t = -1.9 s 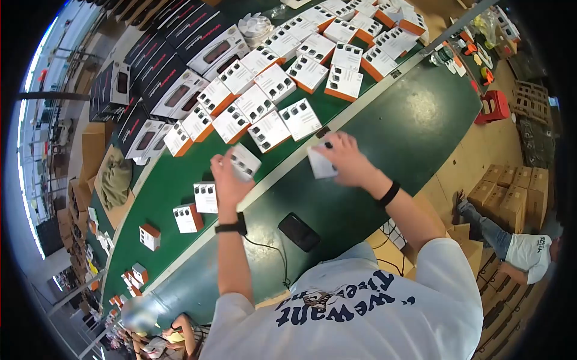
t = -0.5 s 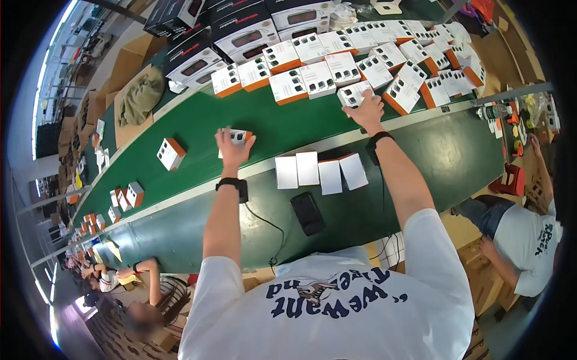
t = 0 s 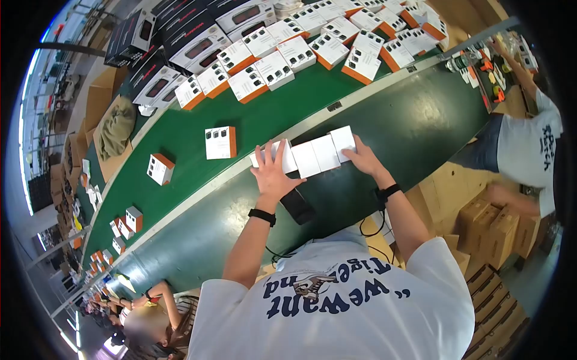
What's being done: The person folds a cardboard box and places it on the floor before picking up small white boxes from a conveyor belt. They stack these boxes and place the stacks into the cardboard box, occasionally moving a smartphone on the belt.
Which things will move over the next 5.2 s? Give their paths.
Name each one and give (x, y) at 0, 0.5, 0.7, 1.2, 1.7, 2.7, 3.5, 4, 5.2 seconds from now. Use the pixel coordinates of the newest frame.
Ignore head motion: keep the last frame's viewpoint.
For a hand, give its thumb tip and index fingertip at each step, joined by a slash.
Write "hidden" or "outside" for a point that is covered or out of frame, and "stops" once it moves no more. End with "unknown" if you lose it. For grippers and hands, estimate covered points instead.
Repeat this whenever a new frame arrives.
small white and orange box: (306, 159) (301, 149) (316, 183) (364, 295) (404, 242) (414, 228) (414, 241) (411, 237) (404, 240)
small white and orange box: (325, 153) (321, 147) (339, 187) (369, 305) (409, 249) (423, 229) (421, 236) (419, 234) (415, 234)
small white and orange box: (285, 157) (291, 165) (313, 206) (368, 305) (411, 244) (412, 234) (411, 251) (407, 248) (401, 254)
small white and orange box: (343, 144) (344, 138) (375, 188) (384, 322) (424, 256) (435, 228) (429, 227) (425, 227) (423, 229)
small white and orange box: (260, 158) (272, 173) (310, 225) (375, 313) (418, 245) (416, 239) (411, 255) hidden hidden
left hand: (300, 181)/(282, 141) (285, 178)/(272, 145) (296, 208)/(299, 179) (350, 299)/(375, 289) (396, 246)/(410, 228) (401, 241)/(404, 224) (410, 260)/(402, 248) (405, 258)/(400, 244) (398, 257)/(401, 247)
right hand: (343, 153)/(348, 135) (337, 168)/(329, 135) (351, 206)/(358, 178) (359, 317)/(385, 306) (406, 260)/(420, 245) (426, 236)/(430, 222) (431, 238)/(423, 229) (427, 238)/(420, 227) (423, 235)/(421, 225)

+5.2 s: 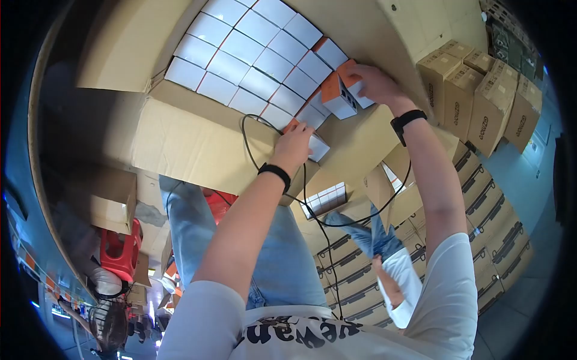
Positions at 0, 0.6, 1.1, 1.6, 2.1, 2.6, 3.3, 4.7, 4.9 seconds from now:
small white and orange box: (338, 96) (338, 96) (334, 95) (312, 116) (312, 116) (312, 116) hidden hidden hidden
small white and orange box: (315, 147) (315, 147) (316, 149) (316, 145) (316, 144) (315, 144) (301, 133) hidden hidden
small white and orange box: (355, 83) (352, 80) (353, 77) (345, 83) (337, 85) (333, 85) hidden hidden hidden
left hand: (309, 153)/(311, 131) (309, 148)/(310, 122) (336, 120)/(327, 103) (310, 155)/(310, 129) (309, 155)/(310, 131) (309, 152)/(298, 131) (275, 142)/(259, 132) (191, 212)/(168, 206) (190, 211)/(168, 205)
right hand: (359, 96)/(347, 75) (353, 99)/(354, 73) (334, 110)/(347, 76) (340, 99)/(341, 66) (334, 106)/(336, 72) (337, 103)/(342, 74) (296, 140)/(296, 124) (289, 140)/(289, 130) (303, 131)/(308, 124)

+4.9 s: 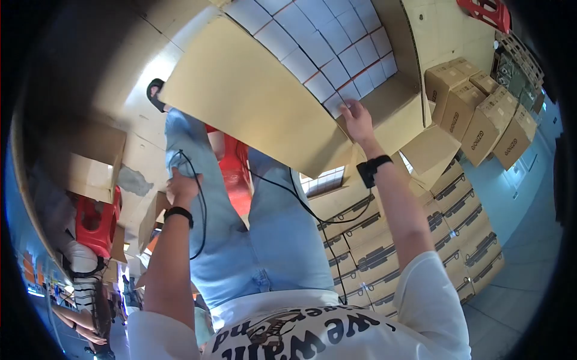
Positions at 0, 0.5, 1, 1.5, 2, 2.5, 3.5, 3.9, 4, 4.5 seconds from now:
left hand: (200, 176)/(172, 167) (120, 177)/(125, 166) (81, 236)/(85, 228) (137, 281)/(145, 272) (62, 291)/(61, 279) unknown
right hand: (344, 106)/(347, 101) (281, 155)/(278, 151) unknown

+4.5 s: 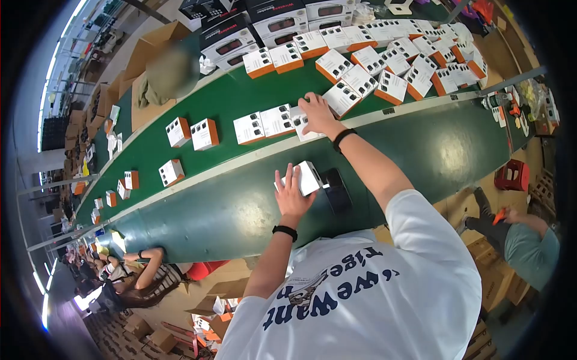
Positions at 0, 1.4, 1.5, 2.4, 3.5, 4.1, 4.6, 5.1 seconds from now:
small white and orange box: (285, 186) (276, 191) (274, 192) (278, 189) (249, 215) (402, 226) (410, 231) (400, 231)
small white and orange box: (307, 178) (289, 175) (285, 180) (286, 181) (264, 213) (408, 240) (418, 229) (406, 225)
small white and orange box: (307, 123) (306, 161) (305, 163) (303, 161) (282, 197) (411, 247) (424, 224) (411, 216)
small white and orange box: (278, 121) (321, 148) (320, 151) (318, 149) (301, 193) (423, 257) (439, 224) (425, 213)
small white and orange box: (249, 128) (286, 113) (288, 114) (329, 148) (330, 179) (426, 260) (444, 220) (430, 204)
left hand: (314, 192)/(296, 168) (313, 183)/(300, 161) (312, 186)/(297, 163) (297, 207)/(264, 178) (261, 224)/(250, 198) (402, 244)/(419, 231) (414, 238)/(418, 219) (406, 239)/(405, 220)
right hand: (306, 130)/(303, 107) (301, 123)/(295, 94) (299, 128)/(289, 100) (336, 165)/(310, 134) (323, 210)/(311, 187) (408, 263)/(425, 250) (442, 232)/(443, 215) (430, 216)/(425, 205)

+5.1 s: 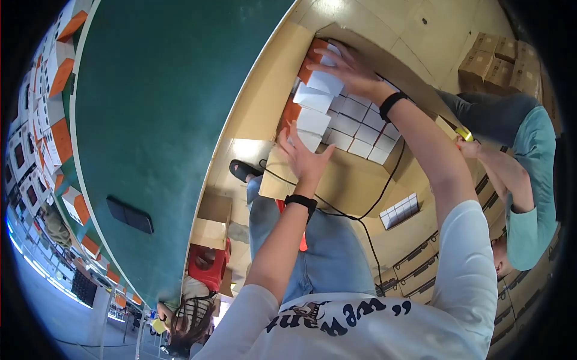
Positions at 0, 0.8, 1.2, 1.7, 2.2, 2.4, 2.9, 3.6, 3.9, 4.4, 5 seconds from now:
small white and orange box: (305, 139) (293, 132) stops
small white and orange box: (311, 121) (300, 111) stops
small white and orange box: hidden hidden (63, 189) (69, 176) (95, 225) (118, 245) (118, 245) (118, 245) (118, 245) (118, 245) (117, 254)
small white and orange box: hidden hidden hidden (59, 138) (59, 138) (66, 126) (76, 213) (97, 218) (97, 218) (97, 218) (105, 228)
small white and orange box: hidden hidden hidden (67, 240) (67, 240) (67, 240) (67, 210) (109, 235) (109, 235) (109, 235) (110, 246)
small white and orange box: hidden hidden hidden (77, 257) (77, 257) (77, 257) (77, 257) (77, 257) (69, 227) (104, 276) (107, 289)
small white and orange box: hidden hidden hidden (47, 156) (47, 156) (47, 156) (47, 156) (55, 163) (62, 176) (76, 241) (84, 247)
left hand: (324, 146)/(291, 124) (253, 227)/(245, 221) (226, 247)/(223, 241) (77, 192)/(57, 190) (97, 242)/(71, 229) (90, 239)/(70, 233) (75, 204)/(70, 214) (106, 253)/(92, 242) (85, 213)/(71, 220) (127, 261)/(107, 264) (128, 272)/(103, 263)
right hand: (344, 74)/(309, 67) (317, 107)/(304, 110) (336, 80)/(332, 77) (323, 194)/(326, 183) (62, 148)/(70, 107) (69, 134)/(73, 96) (82, 225)/(72, 218) (65, 167)/(52, 148) (79, 174)/(55, 158) (86, 230)/(76, 236) (112, 247)/(86, 238)

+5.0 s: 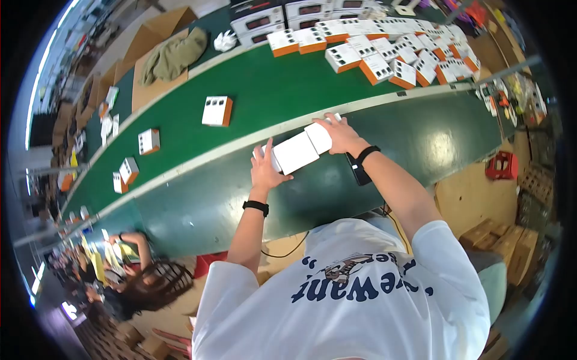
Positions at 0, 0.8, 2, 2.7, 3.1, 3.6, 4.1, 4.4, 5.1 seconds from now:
small white and orange box: (288, 157) (419, 242) (420, 223) hidden hidden hidden hidden hidden hidden
small white and orange box: (318, 138) (434, 257) (434, 211) hidden hidden hidden hidden hidden hidden
small white and orange box: (304, 148) (429, 250) (428, 217) hidden hidden hidden hidden hidden hidden
small white and orange box: (270, 159) (438, 231) (427, 224) hidden hidden hidden hidden hidden hidden
small white and orange box: (334, 124) (453, 259) (446, 204) hidden hidden hidden hidden hidden hidden
small white and orange box: (216, 111) (216, 111) (216, 111) (216, 111) (216, 111) (216, 111) (319, 83) (326, 68) (335, 130)
left hand: (289, 178)/(272, 143) (416, 248)/(436, 229) (420, 233)/(419, 215) (358, 256)/(353, 251) (363, 238)/(357, 232) (320, 207)/(287, 198) (277, 171)/(258, 178) (285, 163)/(265, 170) (284, 161)/(265, 168)
right hand: (334, 154)/(315, 120) (429, 267)/(445, 248) (444, 216)/(438, 203) (431, 216)/(423, 218) (421, 219)/(420, 220) (408, 200)/(406, 196) (325, 89)/(324, 67) (329, 89)/(327, 59) (361, 94)/(367, 80)

